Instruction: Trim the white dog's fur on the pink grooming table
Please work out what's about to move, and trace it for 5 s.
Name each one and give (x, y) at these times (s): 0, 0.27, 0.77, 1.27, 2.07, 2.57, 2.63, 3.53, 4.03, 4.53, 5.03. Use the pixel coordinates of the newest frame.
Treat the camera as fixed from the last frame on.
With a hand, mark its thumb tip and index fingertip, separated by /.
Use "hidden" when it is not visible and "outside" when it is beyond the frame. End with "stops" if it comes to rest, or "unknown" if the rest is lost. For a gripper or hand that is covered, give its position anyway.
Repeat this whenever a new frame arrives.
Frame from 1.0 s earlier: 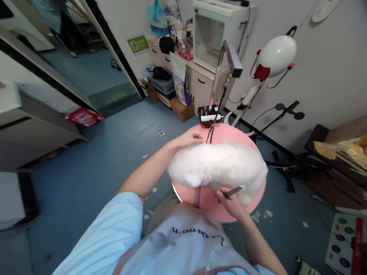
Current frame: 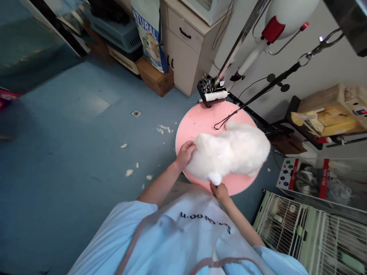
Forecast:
purple grooming comb: (234, 189) (246, 194) (215, 167) (244, 178) (234, 175) (243, 173) (250, 171) hidden hidden hidden hidden
silver grooming scissors: (242, 211) (244, 224) (224, 189) (271, 182) (256, 175) (264, 174) (268, 174) (248, 172) (239, 172) (242, 155) (232, 153)
fluffy white dog: (229, 153) (226, 154) (225, 155) (224, 157) (226, 156) (229, 155) (229, 155) (225, 154) (225, 154) (220, 150) (219, 145)
left hand: (197, 147)/(194, 149) (199, 149)/(197, 151) (206, 152)/(203, 154) (201, 158)/(202, 163) (207, 158)/(207, 158) (211, 158)/(211, 159) (210, 159)/(210, 159) (202, 157)/(199, 160) (201, 150)/(199, 152) (198, 146)/(196, 149) (198, 150)/(196, 153)
right hand: (212, 185)/(213, 187) (232, 199)/(231, 206) (213, 188)/(213, 192) (245, 189)/(246, 199) (237, 187)/(242, 194) (248, 183)/(247, 192) (249, 182)/(248, 191) (233, 185)/(231, 194) (248, 187)/(249, 176) (254, 171)/(252, 169) (243, 163)/(240, 159)

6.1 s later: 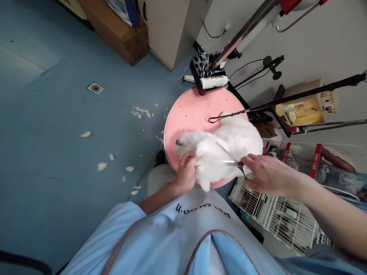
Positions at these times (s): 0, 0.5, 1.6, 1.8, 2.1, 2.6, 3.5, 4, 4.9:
silver grooming scissors: (236, 162) (237, 159) (239, 160) (241, 160) (243, 161) (250, 162) (252, 182) (249, 177) (253, 176)
fluffy white dog: (222, 150) (222, 152) (214, 154) (215, 154) (216, 154) (219, 151) (222, 148) stops
left hand: (199, 157)/(195, 158) (199, 160)/(193, 164) (211, 177)/(207, 179) (213, 177)/(209, 179) (214, 176)/(213, 178) (221, 172)/(227, 167) (226, 174)/(233, 171) (228, 174)/(235, 169) (227, 175)/(236, 168)
right hand: (251, 175)/(249, 170) (248, 176)/(246, 171) (253, 176)/(240, 170) (254, 179)/(242, 173) (254, 179)/(242, 172) (258, 184)/(249, 177) (257, 209)/(251, 202) (256, 205)/(248, 195) (262, 200)/(253, 194)

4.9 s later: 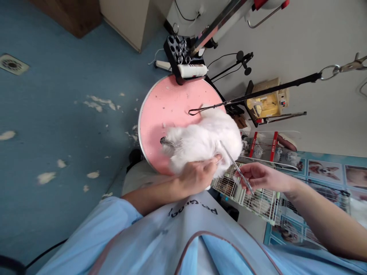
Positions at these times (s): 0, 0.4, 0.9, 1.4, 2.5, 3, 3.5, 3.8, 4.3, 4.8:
silver grooming scissors: (236, 166) (236, 163) (236, 165) (236, 169) (237, 171) (234, 174) (235, 175) (235, 174) (235, 171) (236, 167)
right hand: (244, 186)/(236, 181) (244, 181)/(235, 177) (242, 186)/(234, 180) (242, 190)/(234, 184) (235, 197)/(236, 191) (235, 198)/(233, 190) (238, 199)/(232, 190) (239, 198)/(232, 188) (239, 194)/(233, 185) (242, 187)/(235, 181)

